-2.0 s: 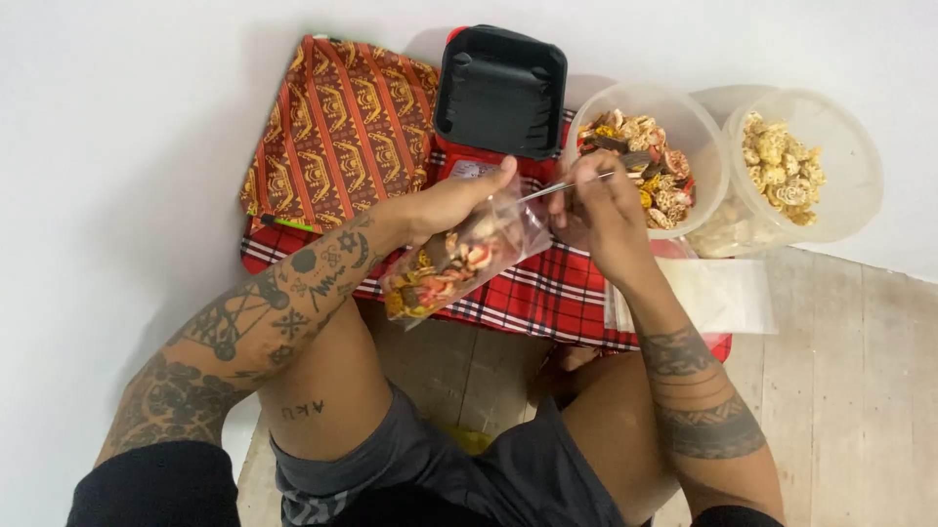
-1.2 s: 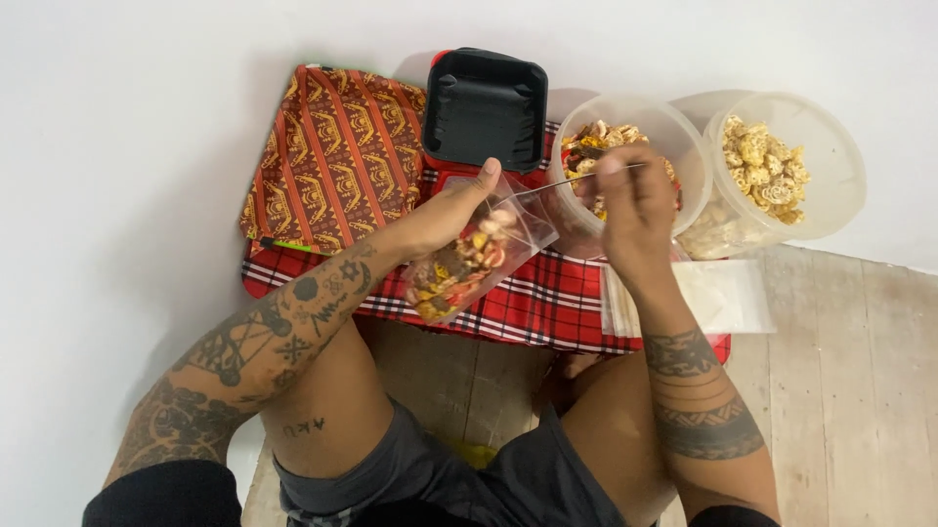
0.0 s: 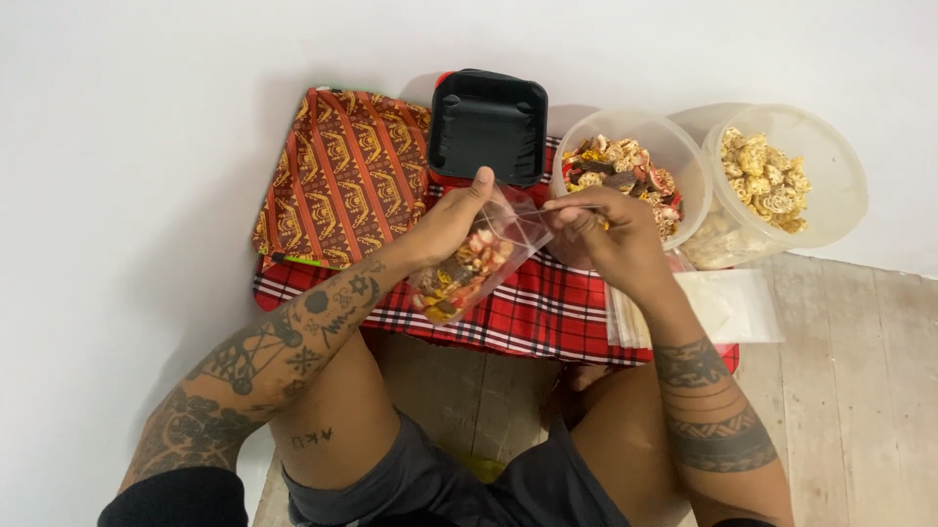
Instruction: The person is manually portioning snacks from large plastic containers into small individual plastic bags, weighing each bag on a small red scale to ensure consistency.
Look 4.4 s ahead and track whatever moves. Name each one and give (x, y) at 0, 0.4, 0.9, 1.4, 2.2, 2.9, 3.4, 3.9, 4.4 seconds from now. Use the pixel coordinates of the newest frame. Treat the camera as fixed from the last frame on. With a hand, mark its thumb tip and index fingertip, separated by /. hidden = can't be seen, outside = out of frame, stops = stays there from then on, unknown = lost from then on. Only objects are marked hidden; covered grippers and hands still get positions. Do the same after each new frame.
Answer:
clear zip bag of mixed snacks: (475, 258) (473, 250) (475, 251) (479, 254) (466, 201) (475, 81) (478, 92) (483, 102) (480, 111)
long metal spoon: (536, 212) (667, 146) (628, 214) (616, 227) (617, 234) stops
left hand: (482, 173)/(516, 223) (466, 156)/(504, 211) (481, 159)/(517, 212) (492, 179)/(524, 218) (392, 105)/(471, 131) (483, 148)/(442, 125) (488, 167)/(466, 110) (489, 174)/(470, 123) (470, 252)/(488, 235)
right hand: (561, 211)/(559, 208) (735, 147)/(722, 149) (627, 234)/(621, 221) (600, 261)/(623, 217) (452, 294)/(483, 201) (494, 145)/(527, 145) (502, 144)/(505, 131) (495, 166)/(497, 135) (547, 204)/(529, 198)

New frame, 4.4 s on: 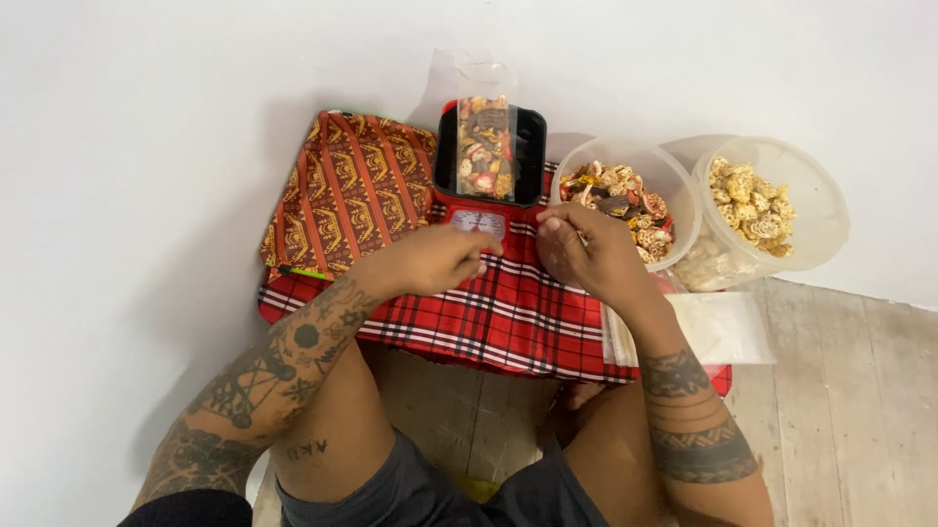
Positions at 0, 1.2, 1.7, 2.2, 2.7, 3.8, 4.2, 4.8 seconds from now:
clear zip bag of mixed snacks: (485, 135) (485, 135) (485, 135) (485, 135) (485, 135) (504, 131) (462, 149) (475, 177)
left hand: (477, 270)/(494, 254) (460, 300)/(462, 267) (461, 303)/(460, 269) (461, 301)/(462, 268) (468, 273)/(481, 257) (491, 173)/(475, 147) (514, 204)/(491, 149) (506, 215)/(479, 162)
right hand: (552, 225)/(535, 219) (529, 300)/(529, 277) (530, 298)/(527, 274) (523, 300)/(521, 276) (521, 259)/(512, 260) (519, 175)/(525, 180) (512, 191)/(508, 151) (592, 293)/(596, 232)

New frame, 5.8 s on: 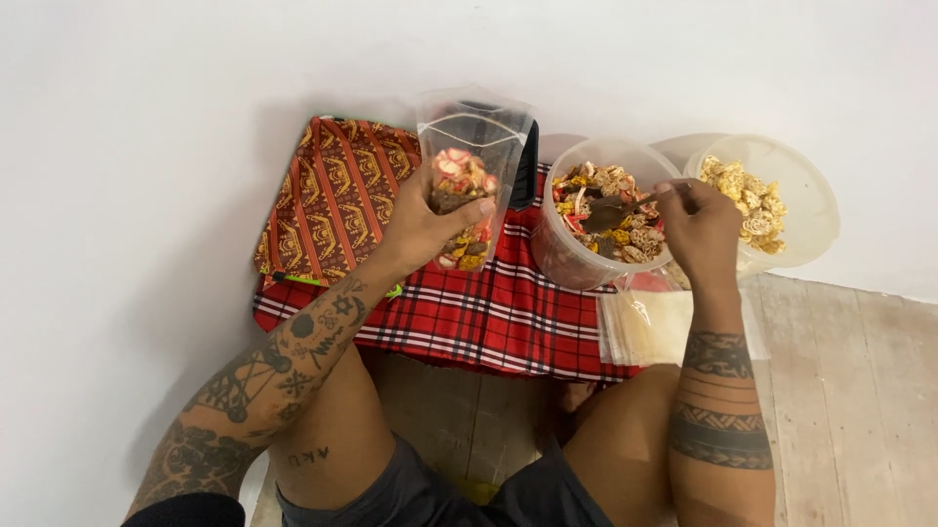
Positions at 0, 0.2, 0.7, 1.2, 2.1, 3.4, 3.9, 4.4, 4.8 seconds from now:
clear zip bag of mixed snacks: (467, 186) (468, 188) (467, 191) (463, 197) (475, 254) (478, 247) stops
long metal spoon: (645, 201) (636, 209) (629, 212) (631, 204) (661, 187) (556, 207) (551, 212) (549, 220) (545, 219)
left hand: (490, 212)/(472, 168) (489, 212)/(475, 172) (494, 215)/(476, 175) (487, 208)/(476, 184) (515, 253)/(492, 241) (511, 259)/(500, 224) stops
right hand: (661, 192)/(658, 194) (649, 197)/(642, 207) (644, 198)/(634, 209) (647, 195)/(634, 202) (714, 177)/(693, 178) (596, 202)/(579, 199) (600, 208)/(580, 205) (582, 218)/(565, 214) (580, 219)/(561, 215)

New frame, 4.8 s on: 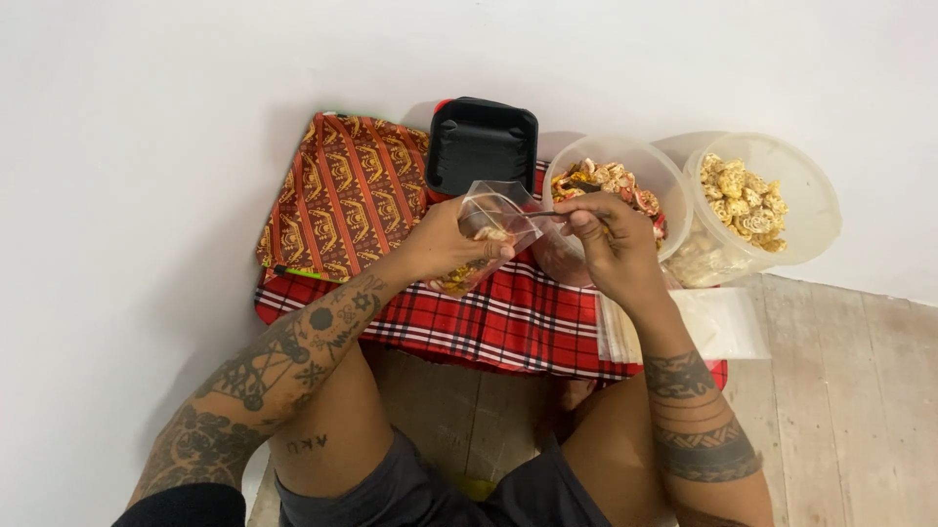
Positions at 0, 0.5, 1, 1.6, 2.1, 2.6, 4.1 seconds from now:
clear zip bag of mixed snacks: (482, 239) (480, 249) (480, 261) (471, 271) (472, 255) (480, 250) (479, 248)
long metal spoon: (542, 214) (540, 213) (544, 218) (554, 212) (566, 201) (559, 204) (547, 212)
left hand: (513, 253)/(503, 218) (499, 222)/(507, 220) (486, 198)/(500, 239) (479, 190)/(505, 240) (483, 180)/(469, 245) (481, 191)/(496, 218) (481, 200)/(498, 197)
right hand: (577, 214)/(559, 210) (578, 213)/(561, 209) (587, 210)/(569, 209) (598, 199)/(579, 202) (616, 193)/(593, 191) (607, 200)/(585, 198) (583, 210)/(564, 203)

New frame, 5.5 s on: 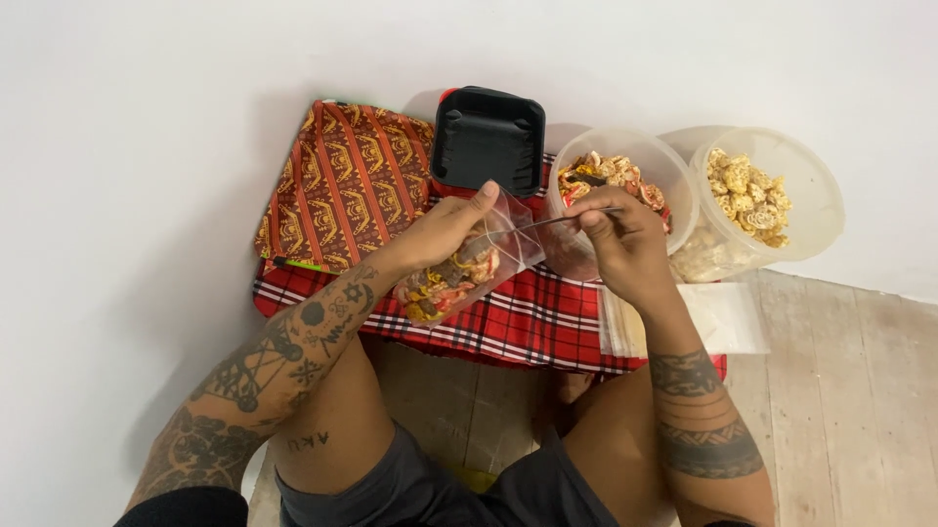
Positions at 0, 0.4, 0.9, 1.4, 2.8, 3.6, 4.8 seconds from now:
clear zip bag of mixed snacks: (466, 263) (467, 267) (467, 269) (451, 272) (477, 238) (469, 243) (466, 205)
long metal spoon: (542, 222) (554, 220) (554, 217) (550, 203) (558, 196) (680, 153) (600, 243)
left hand: (488, 189)/(503, 239) (491, 186)/(502, 248) (501, 190)/(470, 259) (479, 181)/(491, 242) (476, 175)/(482, 229) (473, 177)/(487, 218) (382, 139)/(447, 135)
right hand: (584, 215)/(567, 213) (593, 209)/(578, 215) (607, 209)/(589, 208) (616, 208)/(594, 201) (610, 203)/(587, 195) (755, 162)/(737, 158) (456, 293)/(493, 199)

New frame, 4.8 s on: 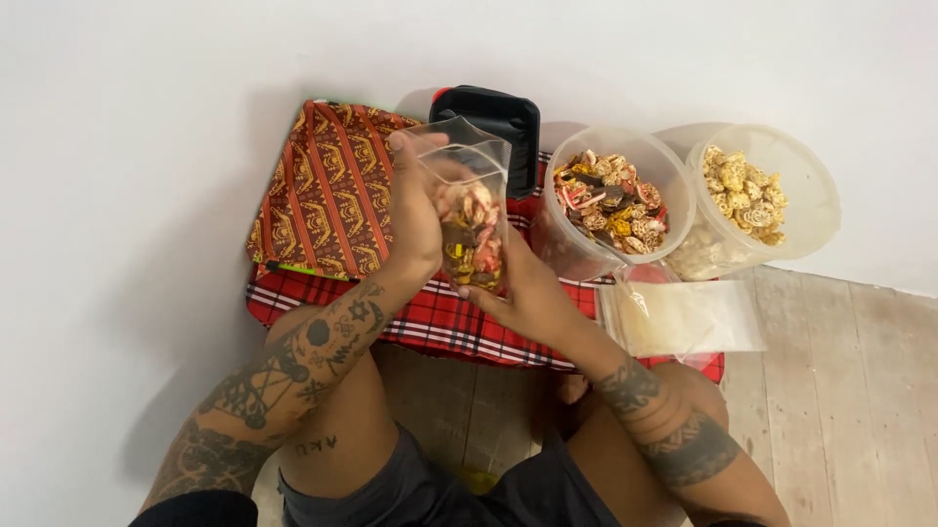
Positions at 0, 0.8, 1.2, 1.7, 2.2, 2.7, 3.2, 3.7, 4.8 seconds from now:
clear zip bag of mixed snacks: (467, 209) (496, 124) (487, 125) (492, 133) (502, 157) (502, 157) (502, 157) (502, 157) (499, 117)
left hand: (384, 145)/(448, 139) (487, 172)/(475, 130) (485, 175)/(471, 138) (476, 175)/(461, 135) (517, 224)/(499, 168) (668, 389)/(667, 306) (703, 484)/(714, 390) (570, 344)/(570, 287) (475, 119)/(451, 90)
right hand: (458, 297)/(495, 204) (495, 172)/(533, 117) (494, 180)/(510, 135) (552, 204)/(567, 168) (671, 230)/(680, 203) (728, 310)/(730, 284) (734, 386)/(738, 363) (577, 299)/(576, 282) (509, 123)/(541, 85)

